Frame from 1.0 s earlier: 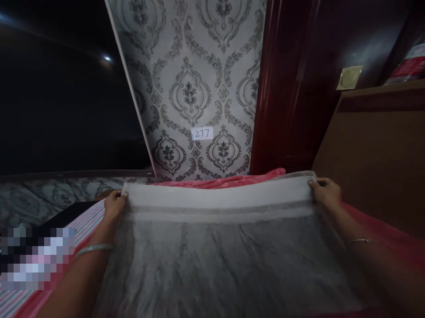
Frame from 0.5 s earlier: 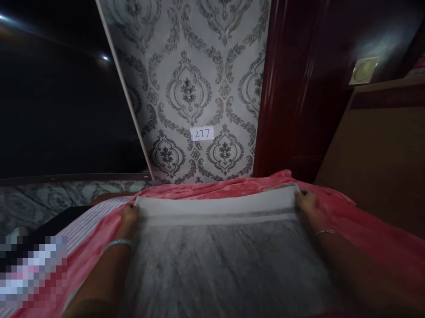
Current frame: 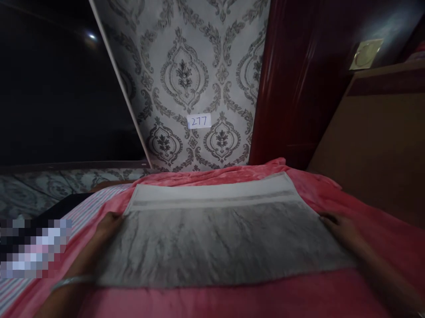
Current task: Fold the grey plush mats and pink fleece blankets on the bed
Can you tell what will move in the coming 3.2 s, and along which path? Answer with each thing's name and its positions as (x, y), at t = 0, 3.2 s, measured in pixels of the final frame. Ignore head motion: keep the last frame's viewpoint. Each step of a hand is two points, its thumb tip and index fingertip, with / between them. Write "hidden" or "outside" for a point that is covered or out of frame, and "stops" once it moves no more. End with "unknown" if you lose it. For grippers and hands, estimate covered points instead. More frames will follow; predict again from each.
grey plush mat with white border: (218, 235) (214, 249)
left hand: (125, 216)/(120, 218) (193, 199)/(195, 199)
right hand: (319, 217)/(317, 215) (291, 194)/(294, 198)

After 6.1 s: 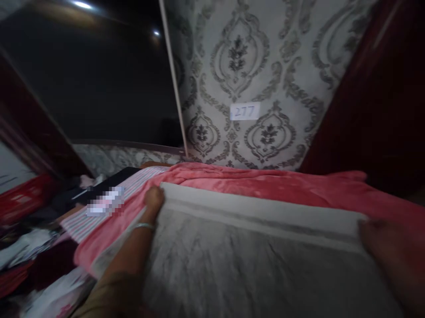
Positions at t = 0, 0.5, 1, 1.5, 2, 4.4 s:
grey plush mat with white border: (242, 263) (230, 241) (239, 258) (242, 259) stops
right hand: (363, 219)/(364, 218) (364, 212)/(365, 213) (352, 213)/(362, 209) (283, 232)/(283, 216) (373, 264)/(375, 249) unknown

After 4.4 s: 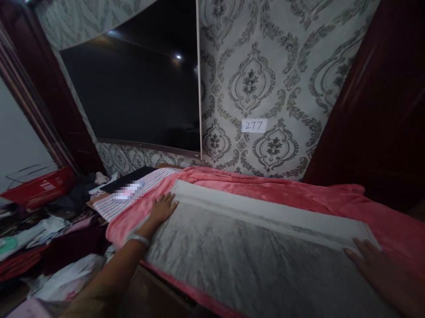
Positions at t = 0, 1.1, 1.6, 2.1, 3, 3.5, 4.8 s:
grey plush mat with white border: (246, 252) hidden (265, 254) (274, 257) (291, 263) (291, 263) (285, 257)

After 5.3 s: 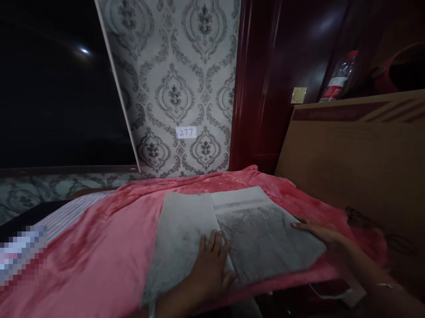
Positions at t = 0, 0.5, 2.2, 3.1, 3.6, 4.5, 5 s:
grey plush mat with white border: (224, 237) (203, 243) (198, 242) (198, 238) (199, 241) (197, 236) (226, 233)
left hand: (234, 273)/(231, 242) (184, 200)/(194, 202) (177, 216)/(177, 200) (198, 234)/(194, 216) (170, 257)/(183, 242) (164, 250)/(173, 234) (182, 182)/(186, 186)
right hand: (295, 220)/(287, 217) (204, 222)/(197, 201) unknown

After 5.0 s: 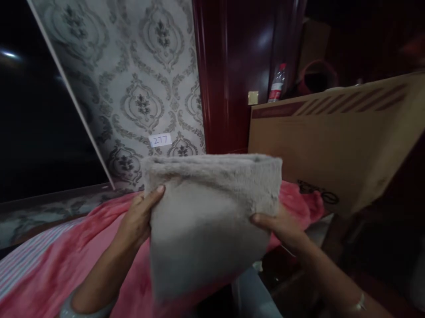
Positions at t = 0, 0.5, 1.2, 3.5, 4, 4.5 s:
grey plush mat with white border: (211, 223) (318, 210) outside hidden hidden hidden
left hand: (165, 188)/(169, 192) (262, 153)/(261, 159) outside (162, 232)/(159, 219) (160, 242)/(156, 231) (161, 243)/(157, 231)
right hand: (252, 208)/(244, 196) outside unknown

